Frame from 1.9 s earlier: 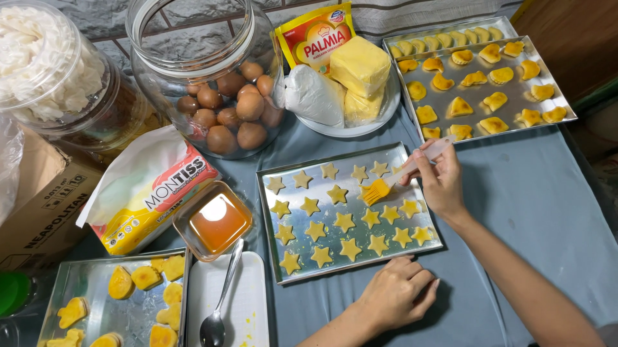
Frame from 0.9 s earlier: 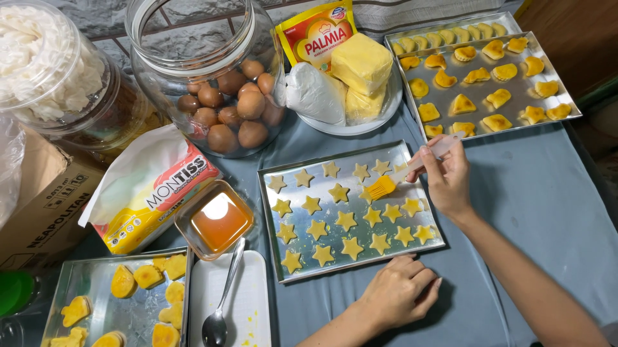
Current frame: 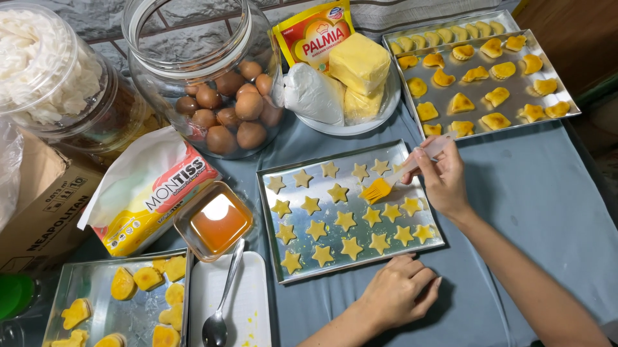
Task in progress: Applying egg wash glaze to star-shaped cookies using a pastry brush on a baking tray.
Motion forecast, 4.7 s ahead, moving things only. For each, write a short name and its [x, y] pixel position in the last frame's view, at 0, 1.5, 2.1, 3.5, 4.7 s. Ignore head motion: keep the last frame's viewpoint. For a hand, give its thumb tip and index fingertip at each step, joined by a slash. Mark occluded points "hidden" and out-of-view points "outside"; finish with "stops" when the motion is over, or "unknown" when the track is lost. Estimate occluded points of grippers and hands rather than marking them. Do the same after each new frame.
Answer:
pastry brush with yellow bristles: [406, 169] [411, 166] [267, 201] [355, 166] [413, 171]
right hand: [416, 154]/[421, 150] [422, 150]/[426, 150] [273, 200]/[278, 196] [369, 148]/[377, 147] [429, 155]/[432, 154]

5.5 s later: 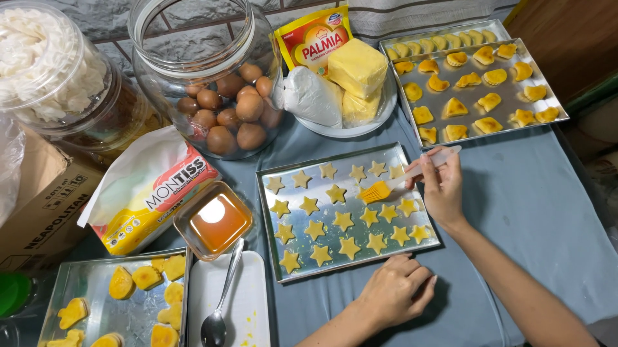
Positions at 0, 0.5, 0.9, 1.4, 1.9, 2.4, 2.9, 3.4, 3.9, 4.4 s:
pastry brush with yellow bristles: [408, 174] [327, 187] [254, 211] [271, 196] [418, 159] [435, 167] stops
right hand: [423, 159]/[426, 159] [346, 173]/[344, 166] [263, 204]/[257, 204] [285, 186]/[283, 185] [438, 140]/[444, 145] [448, 149]/[458, 152] [441, 153]/[450, 154] [442, 155]/[451, 155] [444, 155]/[453, 155] [447, 153]/[455, 155]

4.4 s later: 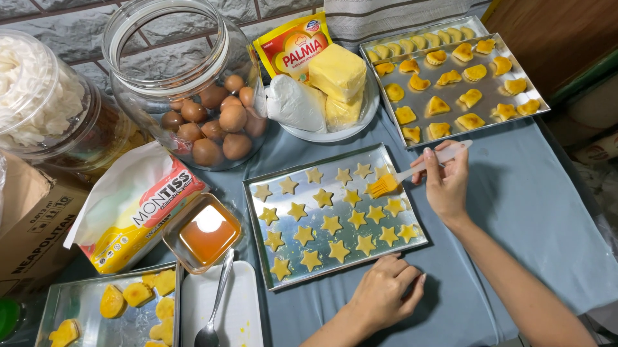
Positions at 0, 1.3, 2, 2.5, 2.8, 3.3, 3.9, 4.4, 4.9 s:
right hand: [428, 151]/[437, 153] [426, 156]/[432, 157] [424, 158]/[430, 158] [431, 155]/[437, 156] [430, 156]/[435, 156] [436, 153]/[441, 154] [419, 159]/[425, 159] [431, 155]/[438, 155] [426, 156]/[432, 158]

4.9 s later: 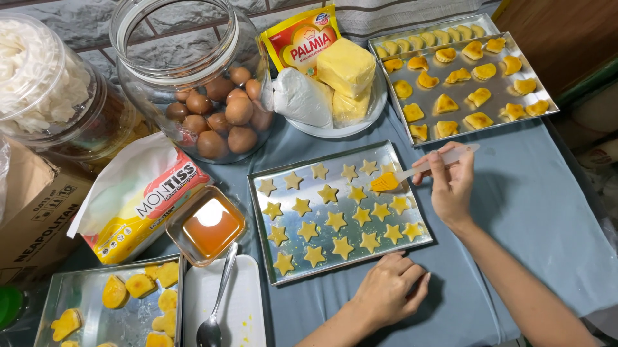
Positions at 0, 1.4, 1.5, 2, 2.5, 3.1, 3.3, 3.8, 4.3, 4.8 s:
pastry brush with yellow bristles: [423, 167] [265, 203] [247, 212] [246, 206] [285, 182] [424, 162] [428, 164] [426, 166] [432, 164] [427, 164]
right hand: [434, 154]/[440, 157] [272, 198]/[272, 196] [251, 207]/[252, 203] [250, 202]/[248, 200] [294, 164]/[294, 167] [435, 149]/[445, 152] [437, 151]/[449, 153] [435, 152]/[449, 155] [440, 151]/[452, 154] [435, 152]/[447, 155]

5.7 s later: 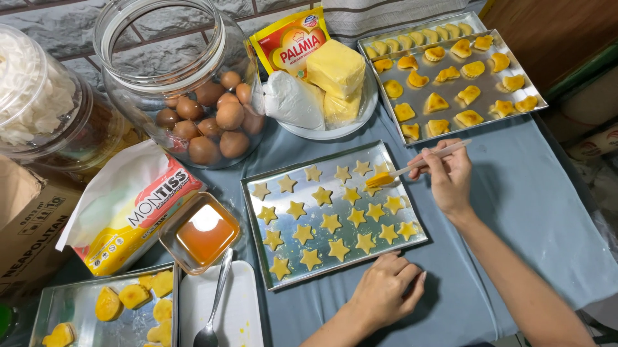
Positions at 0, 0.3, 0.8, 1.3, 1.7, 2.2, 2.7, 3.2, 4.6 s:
pastry brush with yellow bristles: [417, 164] [413, 168] [345, 173] [238, 212] [241, 209] [289, 163] [427, 144] [424, 148] [407, 167]
right hand: [426, 150]/[435, 154] [421, 153]/[431, 156] [355, 154]/[360, 159] [234, 205]/[244, 202] [242, 202]/[252, 198] [297, 146]/[305, 146] [438, 128]/[447, 133] [427, 138]/[439, 139] [400, 167]/[408, 163]

